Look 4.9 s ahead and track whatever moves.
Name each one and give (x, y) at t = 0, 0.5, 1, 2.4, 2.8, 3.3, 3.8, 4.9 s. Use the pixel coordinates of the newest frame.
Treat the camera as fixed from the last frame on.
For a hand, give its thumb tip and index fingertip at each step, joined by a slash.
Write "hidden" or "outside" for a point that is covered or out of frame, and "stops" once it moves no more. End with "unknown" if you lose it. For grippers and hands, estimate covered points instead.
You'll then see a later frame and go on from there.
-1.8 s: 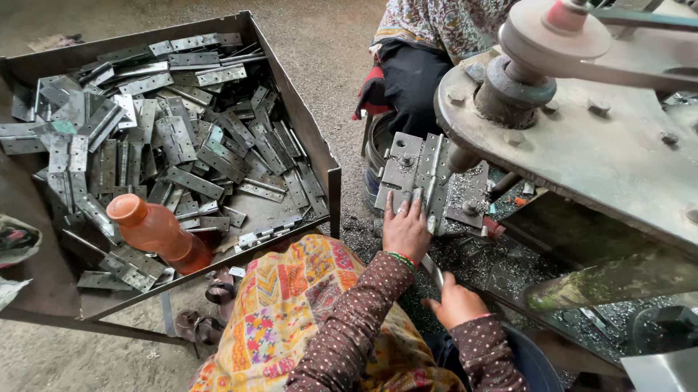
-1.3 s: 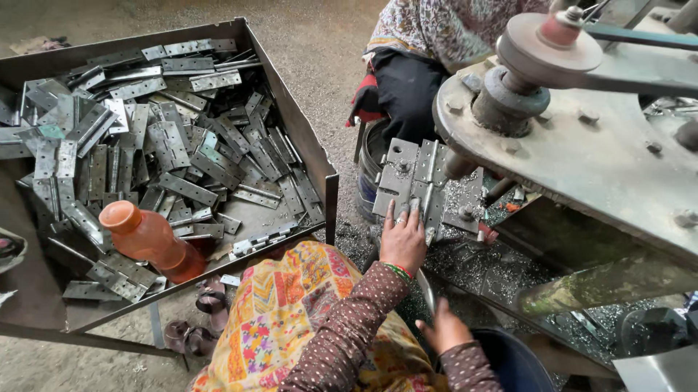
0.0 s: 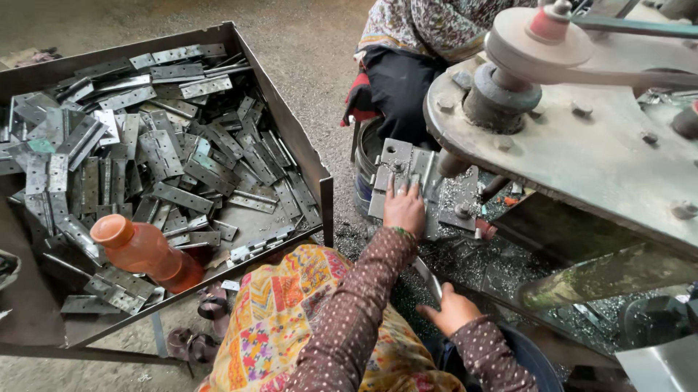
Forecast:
metal lever handle: (430, 280) (427, 290) (438, 297) (422, 297) (426, 286) (431, 280) (426, 293) (443, 282)
steel hinge: (423, 177) (422, 171) (428, 238) (420, 203) (417, 196) (424, 191) (425, 181) (423, 161)
left hand: (415, 207)/(420, 196) (416, 198)/(416, 191) (418, 251)/(418, 240) (415, 227)/(412, 210) (414, 216)/(412, 199) (416, 218)/(415, 200) (418, 212)/(415, 204) (299, 212)/(281, 199)
right hand: (420, 314)/(445, 301) (420, 311)/(442, 296) (446, 283)/(468, 271) (415, 322)/(434, 309) (419, 312)/(440, 301) (422, 311)/(446, 297) (418, 317)/(444, 299) (457, 298)/(463, 285)

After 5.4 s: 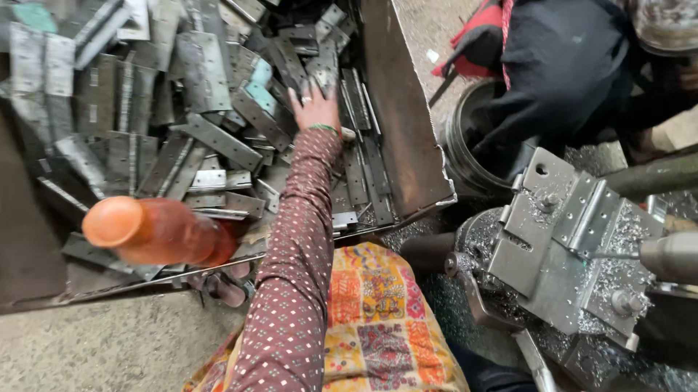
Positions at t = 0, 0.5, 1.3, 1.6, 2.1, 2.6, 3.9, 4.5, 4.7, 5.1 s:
metal lever handle: (534, 362) (542, 373) outside outside (498, 375) (513, 358) (492, 373) outside stops
steel hinge: hidden (334, 127) (561, 361) (574, 299) (569, 280) (570, 255) (577, 228) (592, 362) (613, 367) (557, 284)
left hand: (344, 127)/(332, 78) (340, 158)/(337, 138) outside/(548, 383) (563, 341)/(568, 307) (539, 310)/(543, 286) (546, 287)/(548, 263) (554, 261)/(545, 252) (570, 379)/(581, 358) (602, 372)/(601, 361) (555, 310)/(561, 277)

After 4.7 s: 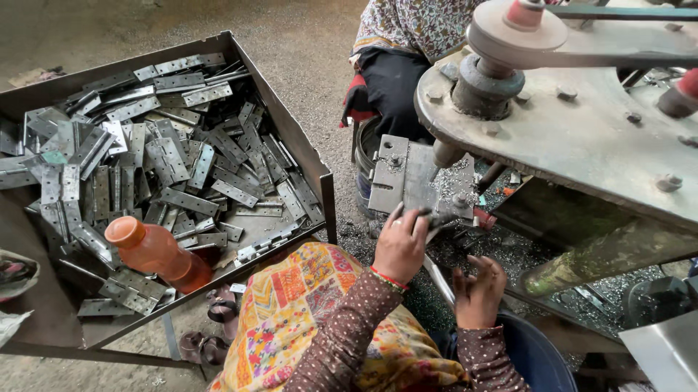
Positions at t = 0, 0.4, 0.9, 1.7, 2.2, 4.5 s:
metal lever handle: (438, 281) (438, 281) (428, 272) (430, 293) (431, 279) (435, 269)
steel hinge: (430, 221) (409, 197) (415, 196) (420, 182) (420, 175) (420, 152)
left hand: (424, 226)/(424, 221) (413, 214)/(410, 193) (413, 216)/(409, 201) (417, 206)/(415, 191) (419, 200)/(416, 188) (252, 203)/(242, 208)
right hand: (454, 270)/(472, 258) (452, 269)/(464, 260) (431, 286)/(446, 272) (426, 314)/(443, 300) (426, 304)/(447, 292) (462, 280)/(467, 273)

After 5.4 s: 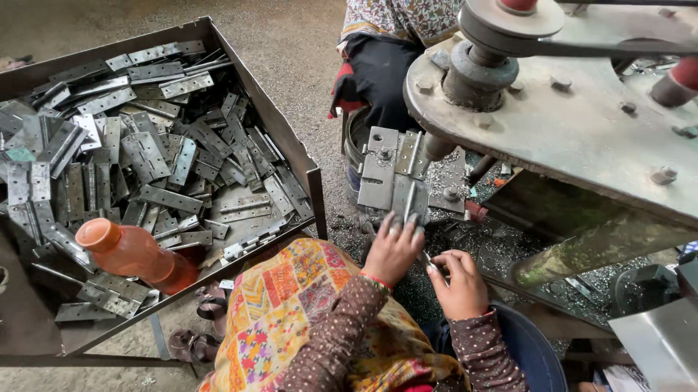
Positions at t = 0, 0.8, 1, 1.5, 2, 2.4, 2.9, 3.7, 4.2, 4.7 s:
metal lever handle: (432, 268) (420, 293) (425, 282) (420, 286) (419, 292) (425, 277) (427, 269) (429, 273) (427, 269) (421, 292)
steel hinge: (409, 204) (412, 192) (409, 188) (410, 175) (415, 172) (416, 160) (412, 174) (382, 197) (411, 204) (412, 194)
left hand: (415, 241)/(417, 226) (404, 222)/(403, 208) (404, 220)/(400, 203) (406, 214)/(402, 199) (410, 202)/(407, 186) (410, 186)/(408, 181) (408, 210)/(408, 200) (423, 206)/(419, 195) (406, 226)/(397, 203) (408, 212)/(406, 191)
right hand: (430, 268)/(436, 261) (417, 313)/(431, 302) (419, 303)/(440, 291) (414, 310)/(433, 298) (415, 315)/(434, 300) (419, 305)/(442, 295) (428, 280)/(445, 266) (437, 272)/(456, 260) (436, 275)/(449, 264) (417, 304)/(433, 292)

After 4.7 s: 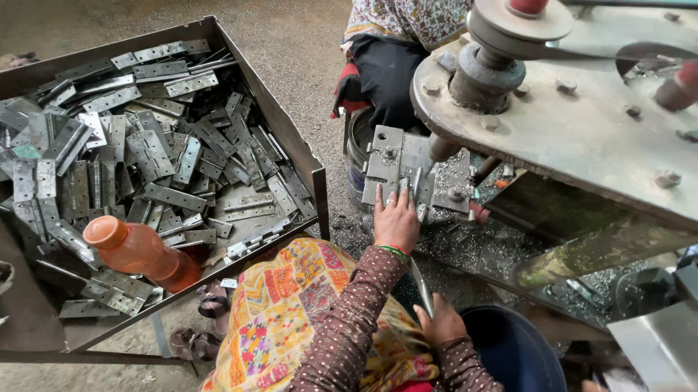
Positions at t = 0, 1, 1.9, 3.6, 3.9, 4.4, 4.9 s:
metal lever handle: (423, 292) (427, 271) (421, 291) (450, 277) (426, 268) (430, 272) (434, 274)
steel hinge: (413, 193) (415, 178) (420, 158) stops
steel hinge: hidden hidden hidden (264, 161) (262, 167) (390, 190) (400, 203)
left hand: (409, 211)/(407, 190) (410, 209)/(407, 196) (414, 192)/(410, 197) (269, 175)/(257, 169) (265, 179)/(248, 167) (379, 206)/(382, 186) (398, 229)/(397, 193)
right hand: (419, 304)/(435, 292) (421, 299)/(442, 287) (418, 308)/(436, 296) (464, 290)/(469, 276) (437, 284)/(441, 272) (428, 279)/(437, 267) (429, 279)/(438, 268)

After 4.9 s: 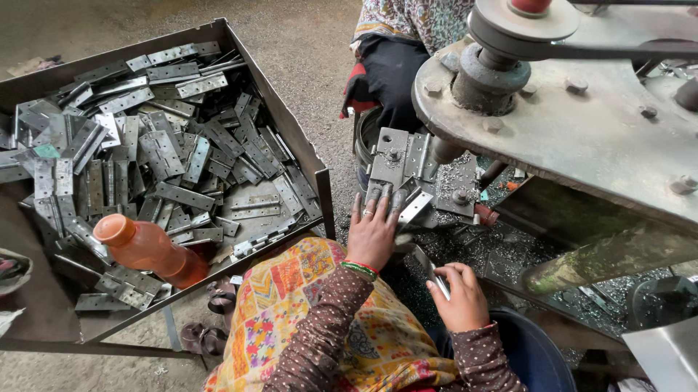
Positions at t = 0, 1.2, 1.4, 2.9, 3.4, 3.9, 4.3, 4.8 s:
metal lever handle: (435, 277) (435, 273) (433, 269) (433, 267) (427, 289) (426, 290) (434, 269) (435, 278)
steel hinge: (401, 205) (389, 184) (415, 202) (418, 178) (417, 180) (422, 166) (422, 156) (420, 160)
left hand: (399, 230)/(398, 194) (396, 208)/(382, 196) (415, 227)/(405, 209) (415, 206)/(413, 193) (413, 209)/(413, 197) (418, 193)/(418, 181) stops
right hand: (430, 282)/(439, 271) (431, 284)/(440, 271) (432, 282)/(441, 267) (427, 295)/(451, 280) (420, 320)/(440, 303) (420, 314)/(442, 297) (425, 297)/(452, 287) (428, 289)/(448, 279)

